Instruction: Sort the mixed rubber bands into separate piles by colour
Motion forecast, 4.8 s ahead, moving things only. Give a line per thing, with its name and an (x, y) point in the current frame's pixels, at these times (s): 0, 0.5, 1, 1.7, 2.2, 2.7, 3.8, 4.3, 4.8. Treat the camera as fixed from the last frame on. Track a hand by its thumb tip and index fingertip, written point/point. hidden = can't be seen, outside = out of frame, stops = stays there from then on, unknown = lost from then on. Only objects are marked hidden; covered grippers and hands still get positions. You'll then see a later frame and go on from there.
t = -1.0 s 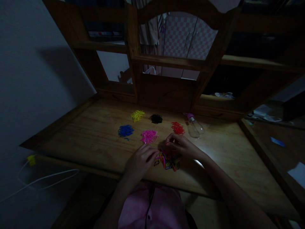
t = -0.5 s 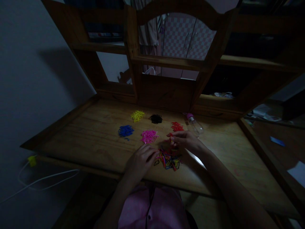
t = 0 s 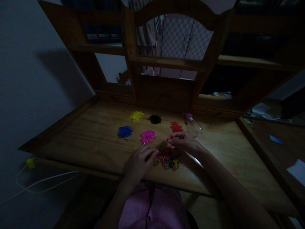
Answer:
red paper clip: (170, 137) (166, 143) (164, 147) (166, 145) (179, 124) hidden hidden hidden hidden
yellow paper clip: (168, 142) (164, 145) (160, 147) (156, 146) (152, 145) (133, 118) hidden hidden hidden
left hand: (157, 152)/(159, 153) (164, 149)/(163, 150) (159, 149)/(162, 148) (155, 147)/(158, 146) (151, 147)/(152, 146) (134, 120)/(135, 120) (170, 154)/(170, 152) (169, 154)/(170, 154) (167, 148)/(167, 149)
right hand: (170, 141)/(169, 141) (166, 146)/(166, 146) (167, 146)/(165, 144) (170, 144)/(166, 141) (187, 122)/(183, 121) (189, 122)/(184, 117) (182, 127)/(179, 126) stops

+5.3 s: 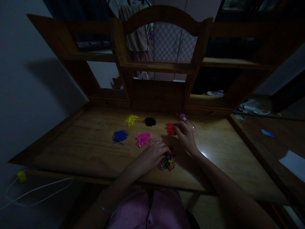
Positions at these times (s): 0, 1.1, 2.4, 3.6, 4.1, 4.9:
left hand: (167, 156)/(171, 156) (145, 143)/(147, 139) (169, 130)/(172, 127) (141, 161)/(144, 161) (152, 154)/(156, 152) (151, 152)/(153, 151)
right hand: (176, 127)/(173, 126) (176, 127)/(172, 127) (184, 123)/(181, 122) (163, 145)/(162, 146) (171, 138)/(169, 138) (169, 147)/(167, 149)

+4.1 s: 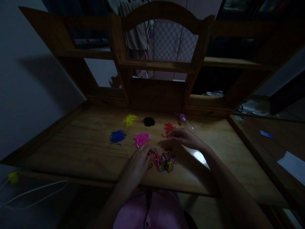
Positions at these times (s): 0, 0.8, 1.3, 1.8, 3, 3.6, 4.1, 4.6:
left hand: (151, 156)/(154, 153) (149, 153)/(152, 152) (148, 155)/(152, 155) (148, 156)/(151, 158) (165, 133)/(168, 133) (164, 129)/(169, 131) (147, 148)/(156, 144) (145, 154)/(152, 153)
right hand: (170, 139)/(168, 139) (168, 148)/(166, 151) (172, 144)/(170, 144) (174, 148)/(171, 150) (176, 128)/(172, 126) (181, 129)/(174, 123) (167, 142)/(163, 144) (168, 144)/(165, 144)

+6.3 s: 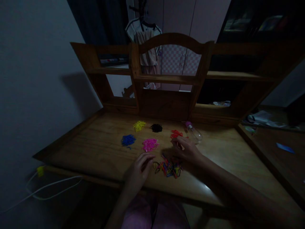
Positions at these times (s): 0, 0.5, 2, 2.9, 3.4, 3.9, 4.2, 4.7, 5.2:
pink paper clip: hidden hidden (166, 154) (166, 155) (169, 152) (172, 149) (172, 148) (171, 149) (169, 149)
left hand: (152, 161)/(156, 158) (161, 157)/(166, 155) (164, 157)/(165, 156) (164, 157)/(166, 158) (164, 155)/(166, 154) (173, 152)/(173, 147) (175, 151)/(173, 145) (171, 150)/(171, 147) (168, 150)/(171, 149)
right hand: (175, 145)/(172, 145) (174, 156)/(172, 152) (173, 154)/(169, 150) (173, 155)/(170, 154) (174, 154)/(171, 152) (174, 150)/(174, 151) (175, 149)/(175, 150) (175, 149)/(174, 148) (173, 153)/(170, 147)

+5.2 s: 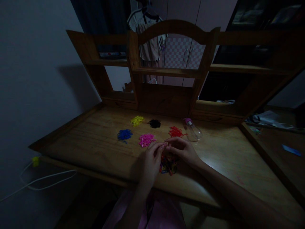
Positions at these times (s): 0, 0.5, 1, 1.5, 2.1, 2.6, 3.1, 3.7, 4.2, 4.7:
pink paper clip: (165, 145) (165, 146) (165, 147) (166, 147) (165, 147) (166, 147) (167, 149) (166, 148) (142, 138) hidden
left hand: (164, 145)/(168, 144) (165, 148)/(168, 150) (165, 149)/(169, 148) (166, 149)/(168, 150) (165, 149)/(167, 150) (165, 147)/(169, 149) (168, 150)/(170, 151) (167, 151)/(169, 150) (144, 143)/(145, 137) (152, 164)/(154, 155)
right hand: (169, 149)/(166, 143) (169, 149)/(166, 147) (170, 147)/(168, 147) (170, 146)/(169, 145) (170, 146)/(169, 145) (170, 148)/(170, 146) (170, 148)/(170, 146) (170, 147)/(170, 144) (174, 141)/(171, 143) (179, 137)/(176, 141)

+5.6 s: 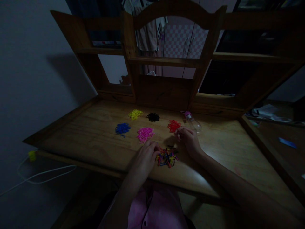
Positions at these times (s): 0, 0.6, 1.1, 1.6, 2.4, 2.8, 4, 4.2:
pink paper clip: hidden hidden hidden hidden (160, 149) (159, 148) (165, 147) (167, 146)
left hand: (157, 151)/(160, 152) (156, 151)/(158, 150) (156, 150)/(157, 152) (157, 151)/(160, 153) (159, 149)/(160, 150) (158, 149)/(160, 149) (168, 151)/(167, 145) (169, 149)/(168, 144)
right hand: (180, 130)/(177, 134) (179, 130)/(176, 135) (177, 148)/(175, 147) (176, 154)/(173, 152) (175, 151)/(174, 149) (175, 152)/(174, 151) (170, 148)/(170, 147) (169, 149)/(169, 147)

